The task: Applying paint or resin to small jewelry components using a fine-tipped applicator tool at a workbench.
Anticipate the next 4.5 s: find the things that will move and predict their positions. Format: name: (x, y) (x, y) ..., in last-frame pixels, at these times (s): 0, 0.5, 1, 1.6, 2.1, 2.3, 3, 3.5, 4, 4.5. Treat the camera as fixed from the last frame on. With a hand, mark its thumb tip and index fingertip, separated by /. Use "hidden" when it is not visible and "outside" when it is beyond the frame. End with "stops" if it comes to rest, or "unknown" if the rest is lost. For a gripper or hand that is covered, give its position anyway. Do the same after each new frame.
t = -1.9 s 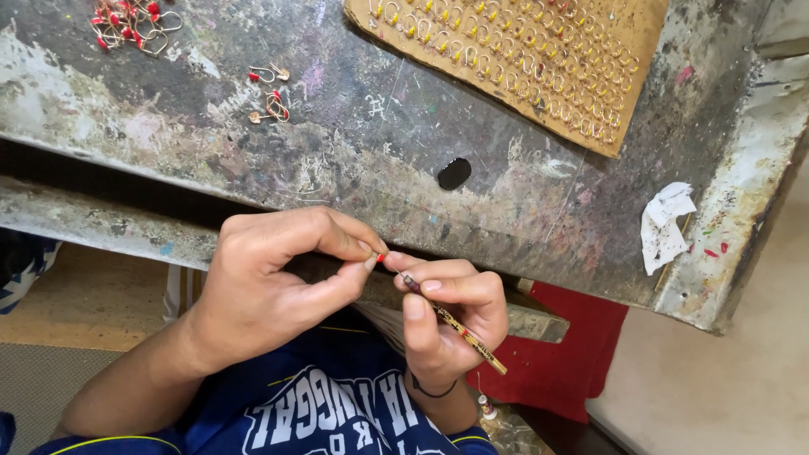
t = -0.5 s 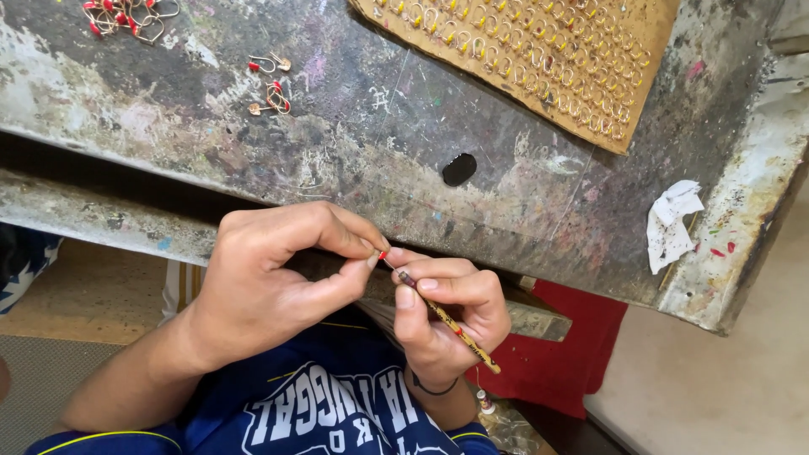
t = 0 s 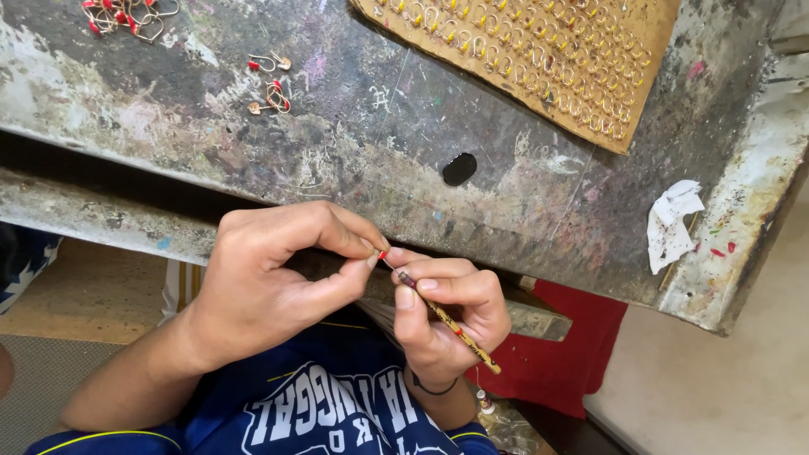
fine-tipped applicator with yellow patterned handle: (445, 318) (445, 319) (446, 321) (460, 325) (549, 235) (545, 232) (462, 321) (454, 312) stops
right hand: (403, 284)/(429, 293) (404, 285)/(428, 293) (405, 286)/(429, 292) (426, 292)/(446, 297) (508, 195)/(513, 197) (505, 194)/(508, 195) (417, 284)/(441, 295) (408, 281)/(432, 289) stops

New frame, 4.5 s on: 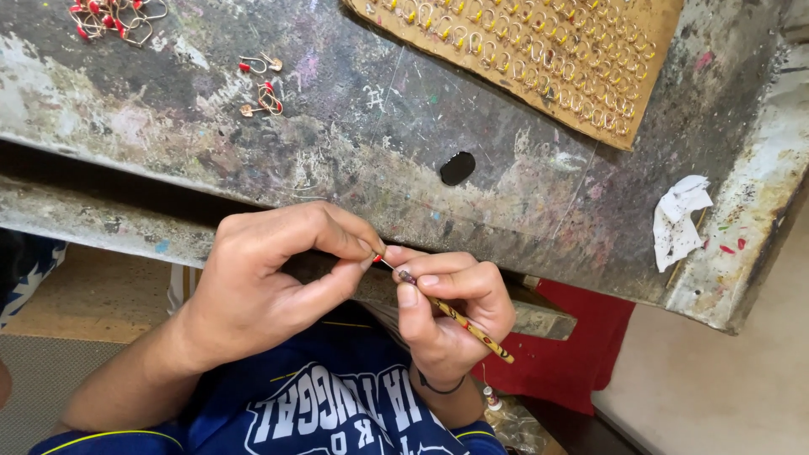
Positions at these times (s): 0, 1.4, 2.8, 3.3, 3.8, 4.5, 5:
fine-tipped applicator with yellow patterned handle: (450, 312) (447, 315) (520, 325) (545, 233) (544, 229) (442, 324) (439, 322)
right hand: (407, 282)/(428, 288) (402, 284)/(424, 291) (472, 280)/(497, 283) (507, 196)/(516, 198) (508, 193)/(520, 194) (402, 295)/(428, 304) (398, 295)/(424, 304)

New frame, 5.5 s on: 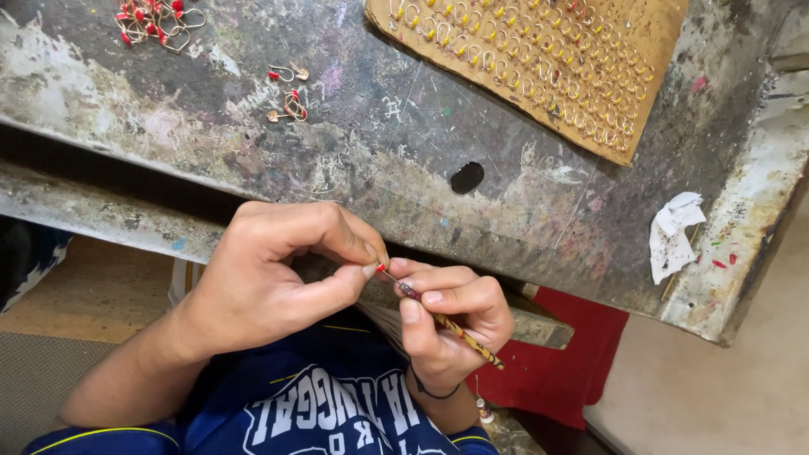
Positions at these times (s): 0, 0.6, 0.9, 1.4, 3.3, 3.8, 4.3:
fine-tipped applicator with yellow patterned handle: (447, 324) (447, 324) (447, 324) (446, 324) (641, 350) stops
gold hook earring with red tip: (379, 267) (380, 268) (380, 267) (378, 267) hidden hidden outside
right hand: (408, 296)/(431, 304) (410, 299)/(434, 306) (408, 300)/(433, 306) (408, 298)/(431, 305) (638, 312)/(644, 319) (632, 309)/(638, 316) (633, 319)/(638, 322)

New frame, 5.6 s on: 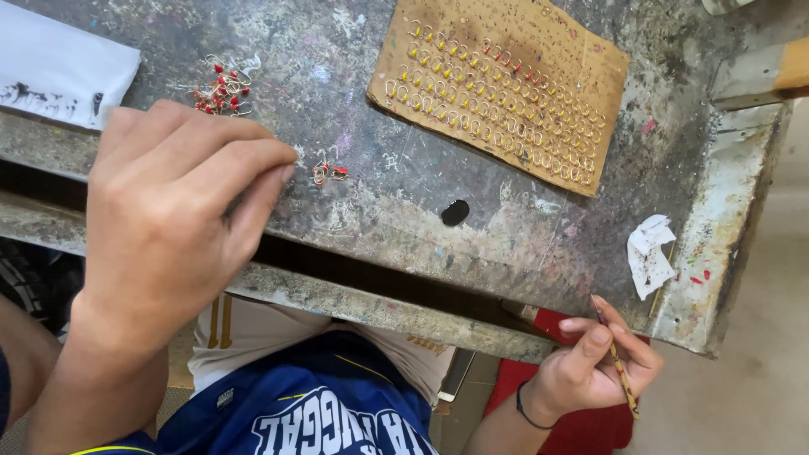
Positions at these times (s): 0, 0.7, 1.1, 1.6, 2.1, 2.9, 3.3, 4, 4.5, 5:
fine-tipped applicator with yellow patterned handle: (617, 360) (619, 361) (619, 360) (541, 264) (534, 258) (468, 337) (466, 331) stops
left hand: (301, 154)/(292, 162) (367, 166)/(374, 192) (383, 242)/(387, 241) (395, 292)/(407, 288) (399, 287)/(405, 291) (399, 275)/(396, 282) stops
right hand: (609, 330)/(616, 335) (610, 328)/(618, 334) (600, 329)/(607, 331) (510, 239)/(513, 241) (505, 233)/(507, 234) (434, 310)/(455, 318) (426, 306)/(447, 313) stops

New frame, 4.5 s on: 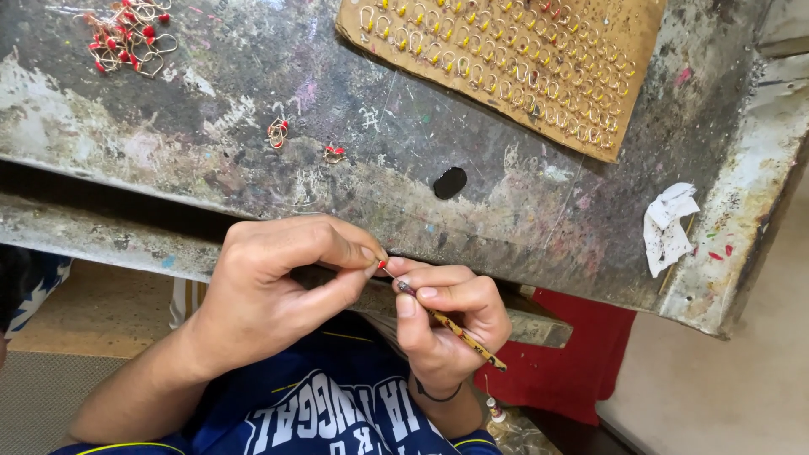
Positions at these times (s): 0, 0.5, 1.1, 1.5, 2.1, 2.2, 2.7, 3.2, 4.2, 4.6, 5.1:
fine-tipped applicator with yellow patterned handle: (449, 322) (450, 323) (450, 321) (449, 322) (448, 321) (448, 322) (449, 323) (448, 322) (533, 241) (544, 259) (456, 323)
right hand: (404, 293)/(427, 300) (406, 294)/(430, 301) (405, 293)/(428, 299) (405, 294)/(427, 300) (405, 294)/(427, 300) (404, 294)/(427, 300) (404, 294)/(428, 301) (404, 294)/(427, 302) (494, 204)/(496, 207) (506, 225)/(514, 228) (407, 296)/(430, 303)

